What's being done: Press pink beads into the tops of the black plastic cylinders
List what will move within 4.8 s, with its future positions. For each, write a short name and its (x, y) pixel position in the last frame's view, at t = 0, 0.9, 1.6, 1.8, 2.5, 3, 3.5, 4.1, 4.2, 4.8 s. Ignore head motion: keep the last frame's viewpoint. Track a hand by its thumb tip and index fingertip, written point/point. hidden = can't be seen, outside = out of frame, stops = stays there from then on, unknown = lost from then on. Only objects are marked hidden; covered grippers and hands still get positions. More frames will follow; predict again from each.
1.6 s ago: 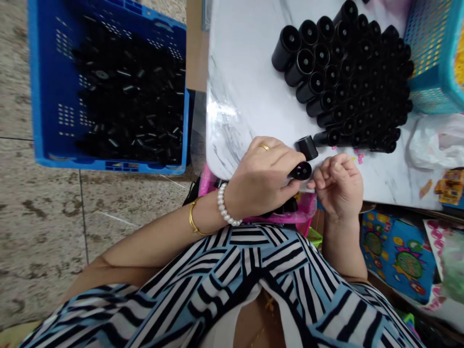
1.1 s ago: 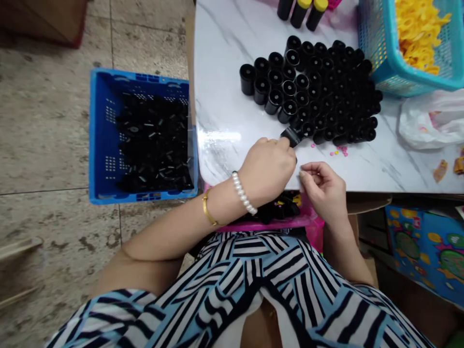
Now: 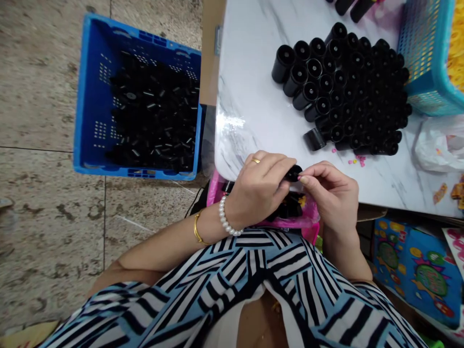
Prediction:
black plastic cylinder: (314, 140) (314, 140) (314, 140) (315, 137) (314, 139) (303, 181) (306, 181) (291, 205) hidden hidden
small pink bead: hidden hidden hidden hidden hidden (314, 184) (305, 193) (296, 204) hidden hidden
left hand: (287, 179)/(294, 165) (297, 182)/(294, 170) (311, 180)/(302, 166) (318, 138)/(315, 141) (312, 144)/(317, 137) (299, 182)/(305, 174) (302, 184)/(304, 176) (299, 211)/(297, 196) (307, 212)/(294, 192) (325, 148)/(328, 127)
right hand: (304, 176)/(305, 178) (297, 172)/(305, 170) (339, 172)/(338, 171) (337, 168)/(336, 161) (317, 197)/(329, 179) (318, 187)/(319, 184) (310, 178)/(315, 180) (334, 185)/(334, 190) (356, 179)/(356, 178) (333, 178)/(333, 176)

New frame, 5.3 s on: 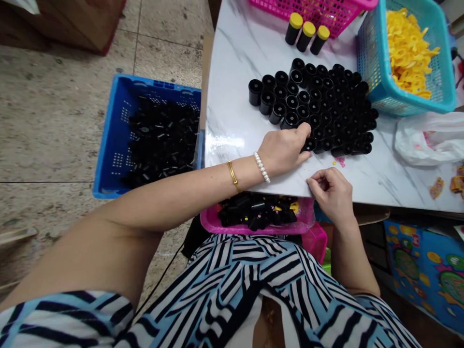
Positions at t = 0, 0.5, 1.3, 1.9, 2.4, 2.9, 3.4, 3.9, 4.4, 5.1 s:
black plastic cylinder: (307, 144) (290, 176) (293, 178) (291, 178) (290, 178) (264, 214) hidden hidden hidden hidden
small bunch of black plastic cylinders: (260, 92) (260, 92) (260, 92) (260, 92) (260, 92) (260, 92) (256, 92) (248, 121) (281, 186) (283, 177)
left hand: (305, 154)/(304, 138) (288, 180)/(290, 171) (289, 179)/(289, 173) (290, 180)/(290, 173) (290, 180)/(289, 174) (272, 214)/(270, 204) (270, 116)/(260, 67) (261, 136)/(263, 114) (291, 192)/(287, 178) (288, 181)/(287, 168)
right hand: (311, 180)/(314, 182) (293, 178)/(299, 178) (293, 179)/(301, 180) (292, 171)/(301, 174) (286, 171)/(300, 174) (349, 166)/(349, 166) (328, 182)/(328, 179) (314, 183)/(312, 182) (301, 178)/(299, 178) (288, 199)/(291, 179)

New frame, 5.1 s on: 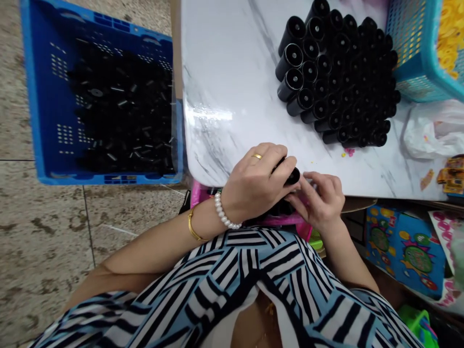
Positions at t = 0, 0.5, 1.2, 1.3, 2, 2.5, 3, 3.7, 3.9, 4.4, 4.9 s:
small bunch of black plastic cylinders: (290, 174) (293, 173) (294, 171) (293, 171) (295, 173) (291, 203) (290, 192) (289, 177) (287, 178) (286, 177) hidden
small pink bead: hidden (314, 182) (299, 175) hidden hidden hidden hidden hidden hidden hidden hidden
small pink bead: hidden hidden hidden hidden hidden hidden hidden (303, 185) (293, 181) hidden hidden
left hand: (296, 179)/(295, 163) (291, 177)/(294, 166) (295, 177)/(293, 168) (294, 176)/(293, 168) (292, 176)/(295, 164) (286, 206)/(295, 198) (291, 176)/(305, 167) (295, 186)/(302, 155) (295, 185)/(292, 167) (292, 183)/(286, 176) (279, 205)/(289, 196)
right hand: (291, 194)/(297, 175) (313, 185)/(312, 179) (299, 176)/(302, 175) (298, 173)/(306, 172) (290, 164)/(298, 165) (278, 210)/(287, 184) (352, 161)/(352, 156) (304, 189)/(304, 187) (296, 186)/(294, 183) (286, 175)/(297, 178) (280, 202)/(293, 206)

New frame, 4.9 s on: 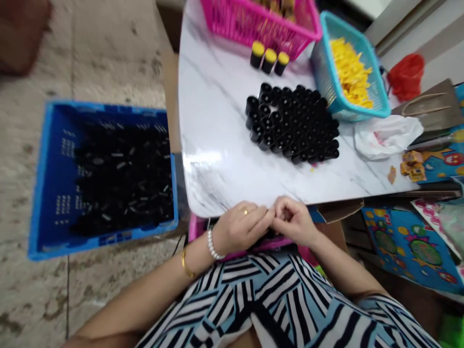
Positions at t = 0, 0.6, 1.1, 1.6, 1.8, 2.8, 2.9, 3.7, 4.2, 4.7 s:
small bunch of black plastic cylinders: hidden hidden (285, 190) (274, 189) (273, 189) (274, 189) (273, 190) (271, 186) (271, 182) (275, 189)
small yellow bead: (311, 170) (311, 170) (311, 170) hidden hidden hidden hidden hidden hidden (281, 178)
left hand: (269, 221)/(275, 211) (291, 197)/(291, 188) (287, 196)/(288, 182) (276, 194)/(274, 182) (274, 193)/(272, 182) (272, 192)/(272, 185) (273, 192)/(273, 185) (274, 191)/(273, 180) (273, 190)/(273, 177) (275, 194)/(274, 182)
right hand: (269, 218)/(281, 219) (333, 160)/(340, 156) (304, 192)/(308, 177) (293, 211)/(295, 195) (292, 202)/(290, 202) (273, 183)/(281, 184) (274, 185)/(282, 184) (272, 188)/(276, 189) (275, 185)/(282, 186) (278, 182)/(283, 183)

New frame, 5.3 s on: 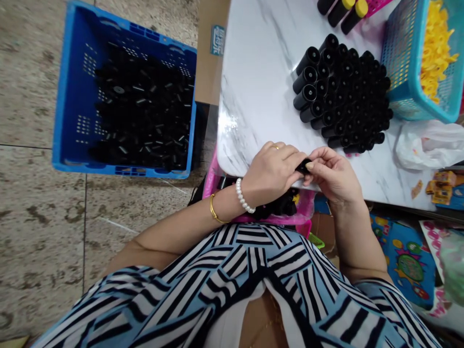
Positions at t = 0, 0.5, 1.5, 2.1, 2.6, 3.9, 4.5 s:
bunch of four black plastic cylinders: hidden hidden (351, 145) (336, 155) (299, 155) (302, 161) (303, 161)
left hand: (303, 171)/(305, 160) (301, 172)/(303, 160) (328, 164)/(342, 136) (327, 168)/(330, 152) (291, 173)/(304, 131) (304, 166)/(304, 155) (303, 165)/(305, 155)
right hand: (306, 166)/(312, 160) (303, 163)/(309, 161) (356, 158)/(363, 145) (334, 170)/(346, 149) (320, 169)/(324, 148) (312, 165)/(315, 166) (308, 163)/(316, 163)

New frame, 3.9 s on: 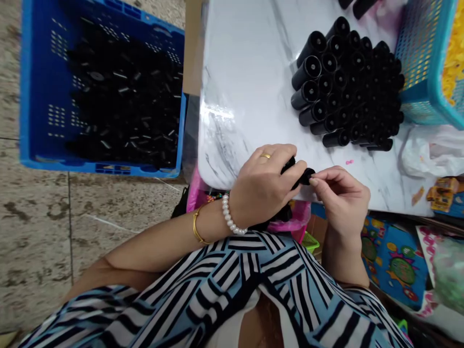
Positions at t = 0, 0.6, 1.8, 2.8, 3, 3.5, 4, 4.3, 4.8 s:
bunch of four black plastic cylinders: (299, 173) (300, 173) (292, 174) (291, 170) (295, 175) (291, 173) (286, 178) (292, 176) (297, 176)
small pink bead: (312, 177) hidden (300, 175) (304, 175) (305, 175) (304, 176) (303, 176) (303, 176) hidden
right hand: (311, 178)/(313, 179) (307, 175)/(316, 174) (311, 172)/(308, 168) (304, 170)/(306, 168) (323, 167)/(310, 169) (299, 168)/(308, 169) (300, 171)/(307, 171) (318, 175)/(312, 173) (303, 177)/(310, 169)

